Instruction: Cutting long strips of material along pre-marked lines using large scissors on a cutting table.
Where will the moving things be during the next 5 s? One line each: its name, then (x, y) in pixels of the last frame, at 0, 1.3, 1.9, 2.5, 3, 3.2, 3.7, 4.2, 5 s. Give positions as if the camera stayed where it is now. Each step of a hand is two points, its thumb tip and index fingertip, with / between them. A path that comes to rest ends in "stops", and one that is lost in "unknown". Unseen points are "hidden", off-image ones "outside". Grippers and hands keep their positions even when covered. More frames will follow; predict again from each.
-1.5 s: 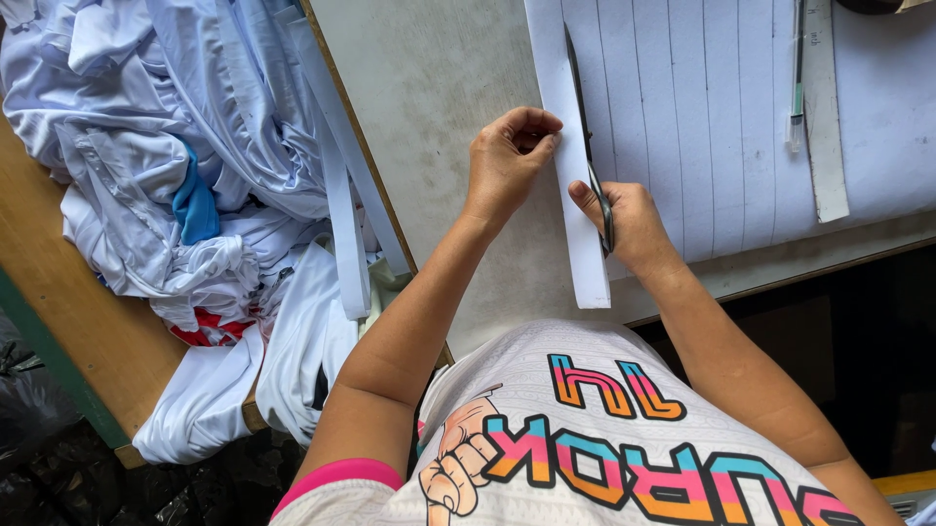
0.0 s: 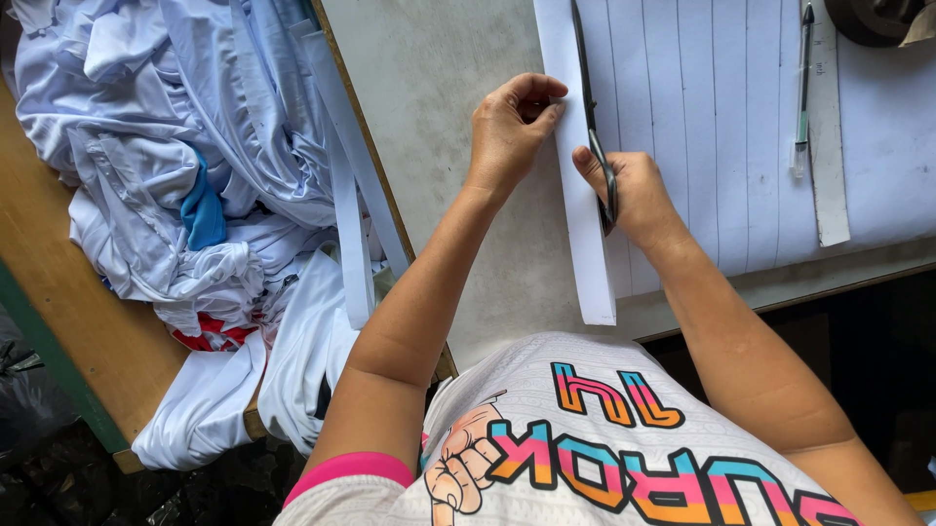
large black scissors: (592, 124) (588, 77) (582, 47) (577, 6) (573, 7) (579, 103) (703, 286) (693, 360) (642, 333)
long white strip of material: (576, 153) (573, 130) (573, 126) (570, 115) (568, 106) (431, 135) (324, 127) hidden hidden
left hand: (558, 106)/(566, 96) (549, 49)/(557, 37) (546, 55)/(556, 46) (547, 46)/(549, 42) (544, 46)/(522, 32) (403, 95)/(371, 78) (319, 121)/(299, 113) (594, 280)/(578, 267) (622, 293)/(611, 283)
right hand: (570, 149)/(616, 196) (560, 99)/(613, 148) (555, 65)/(610, 114) (552, 18)/(602, 78) (544, 31)/(576, 91) (577, 146)/(600, 189) (692, 336)/(686, 365) (708, 415)/(702, 417) (653, 386)/(637, 398)

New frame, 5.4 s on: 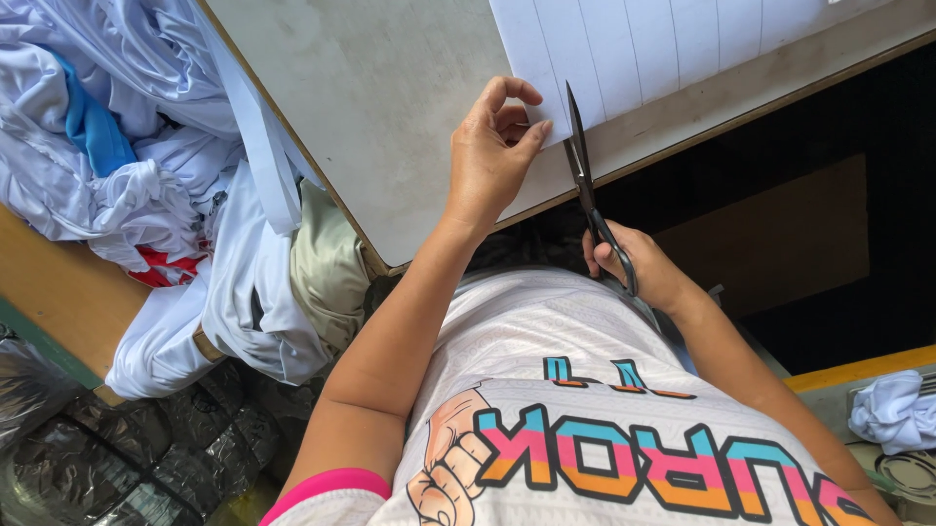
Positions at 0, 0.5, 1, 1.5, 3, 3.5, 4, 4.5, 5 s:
large black scissors: (584, 183) (583, 182) (582, 182) (581, 183) (573, 152) (574, 150) (571, 144) stops
long white strip of material: (521, 37) (527, 49) (526, 50) (526, 53) (520, 34) (515, 20) outside outside outside
left hand: (546, 126)/(537, 112) (544, 126)/(543, 121) (543, 125)/(547, 120) (543, 130)/(532, 90) (543, 132)/(536, 88) (540, 130)/(529, 83) (538, 132)/(528, 83) (532, 82)/(526, 49) (528, 86)/(527, 52)
right hand: (597, 245)/(590, 264) (596, 245)/(594, 265) (594, 245)/(595, 265) (586, 248)/(596, 268) (570, 214)/(592, 248) (565, 199)/(589, 250) (560, 183)/(584, 236) (560, 181)/(584, 236) (556, 171)/(580, 227)

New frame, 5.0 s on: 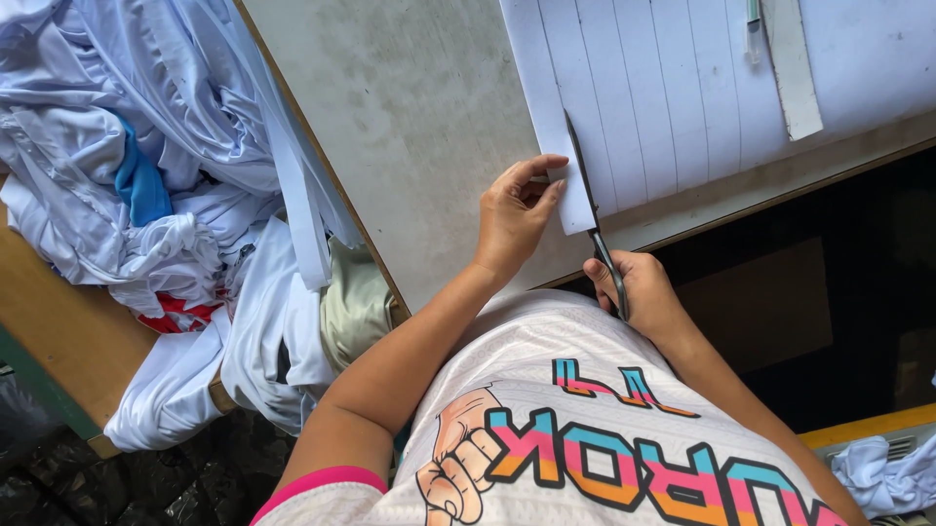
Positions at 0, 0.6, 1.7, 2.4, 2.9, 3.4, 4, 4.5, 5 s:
large black scissors: (594, 226) (586, 184) (578, 144) (576, 140) (571, 114) (569, 102) (568, 92) (560, 55) (556, 39)
long white strip of material: (537, 73) (537, 75) (536, 62) (534, 47) (530, 43) (532, 41) (533, 40) (530, 35) (530, 26)
left hand: (561, 185)/(562, 159) (561, 183)/(563, 160) (558, 154)/(555, 148) (543, 112)/(536, 99) (541, 113)/(528, 108) (528, 56)/(503, 35) (523, 60)/(507, 44) (522, 57)/(504, 45) outside
right hand: (581, 253)/(600, 301) (575, 222)/(594, 272) (565, 185)/(589, 237) (564, 180)/(585, 231) (562, 155)/(594, 204) (557, 141)/(588, 192) (554, 130)/(584, 183) (542, 95)/(580, 152) (538, 83)/(597, 119)

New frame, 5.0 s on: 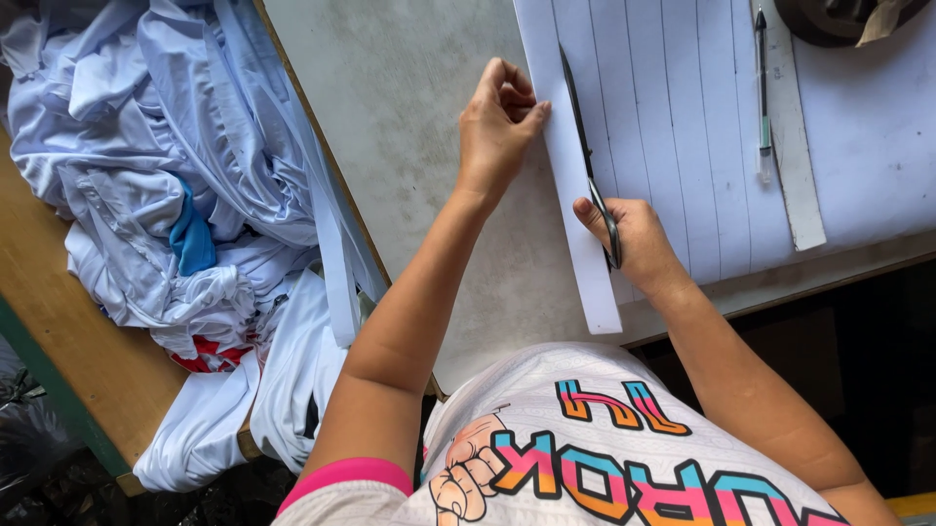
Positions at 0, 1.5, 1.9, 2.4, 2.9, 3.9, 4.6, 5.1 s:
large black scissors: (589, 164) (582, 121) (570, 90) (571, 76) (566, 57) (565, 141) (675, 361) (642, 344)
long white strip of material: (566, 149) (567, 146) (560, 136) (562, 135) (561, 134) (343, 168) hidden hidden
left hand: (546, 106)/(525, 101) (537, 60)/(539, 42) (536, 63)/(536, 37) outside outside (276, 76)/(261, 53) (526, 250)/(512, 229) (625, 297)/(598, 287)
right hand: (572, 201)/(623, 231) (562, 157)/(619, 190) (551, 122)/(610, 156) (547, 110)/(611, 143) (545, 90)/(603, 126) (576, 186)/(598, 228) (676, 419)/(683, 431) (657, 401)/(638, 406)

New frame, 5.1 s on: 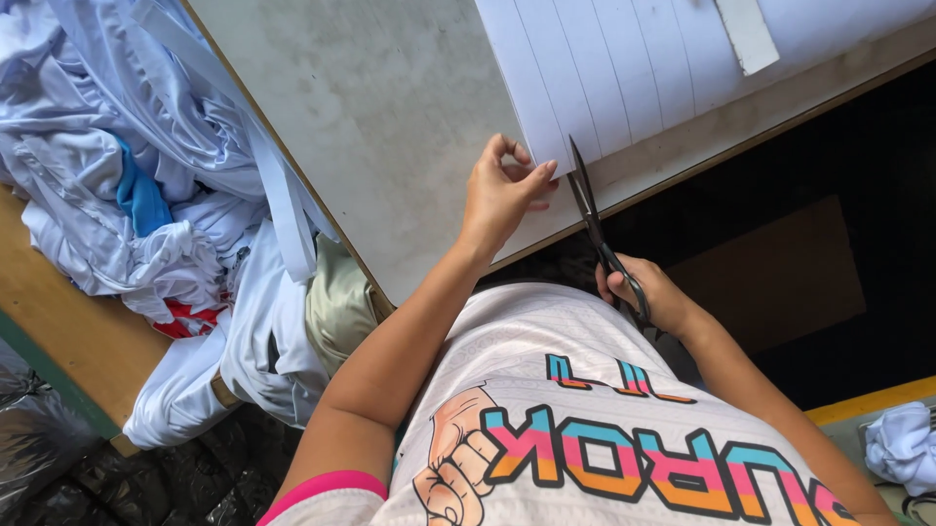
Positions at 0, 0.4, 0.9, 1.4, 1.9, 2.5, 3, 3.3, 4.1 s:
large black scissors: (591, 222) (587, 218) (586, 214) (587, 214) (587, 215) (585, 208) (580, 196) (577, 185) (576, 182)
long white strip of material: (515, 58) (520, 74) (524, 82) (525, 83) (524, 81) (523, 81) (522, 84) (520, 78) (514, 60)
left hand: (556, 162)/(530, 161) (554, 170)/(537, 165) (553, 170)/(544, 162) (552, 170)/(551, 158) (554, 172)/(556, 158) (553, 173)/(557, 158) (552, 174)/(556, 159) (552, 174)/(556, 158) (536, 145)/(535, 124)
right hand: (607, 274)/(600, 295) (595, 269)/(594, 290) (591, 267)/(596, 292) (588, 272)/(597, 292) (588, 270)/(604, 295) (581, 260)/(600, 290) (578, 247)/(600, 282) (573, 230)/(596, 271) (570, 221)/(593, 265)

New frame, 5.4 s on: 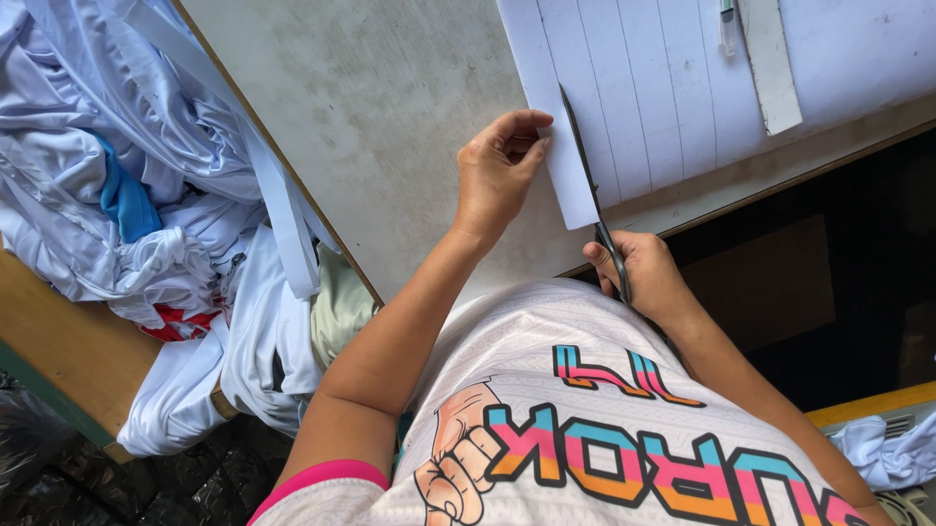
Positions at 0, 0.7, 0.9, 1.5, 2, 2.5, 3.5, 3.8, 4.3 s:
large black scissors: (595, 199) (589, 171) (583, 152) (583, 151) (580, 135) (575, 116) (568, 85) (568, 84) (557, 44)
long white strip of material: (537, 76) (539, 74) (538, 69) (536, 60) (536, 61) (535, 54) stops
left hand: (545, 145)/(547, 121) (544, 145)/(548, 121) (544, 145)/(549, 122) (534, 93)/(538, 72) (533, 95)/(535, 67) (533, 94)/(535, 68) outside stops
right hand: (580, 237)/(603, 282) (576, 214)/(600, 263) (574, 200)/(597, 249) (572, 202)/(601, 239) (567, 183)/(596, 228) (563, 162)/(594, 210) (553, 138)/(611, 168) (553, 139)/(609, 168) (541, 100)/(600, 132)

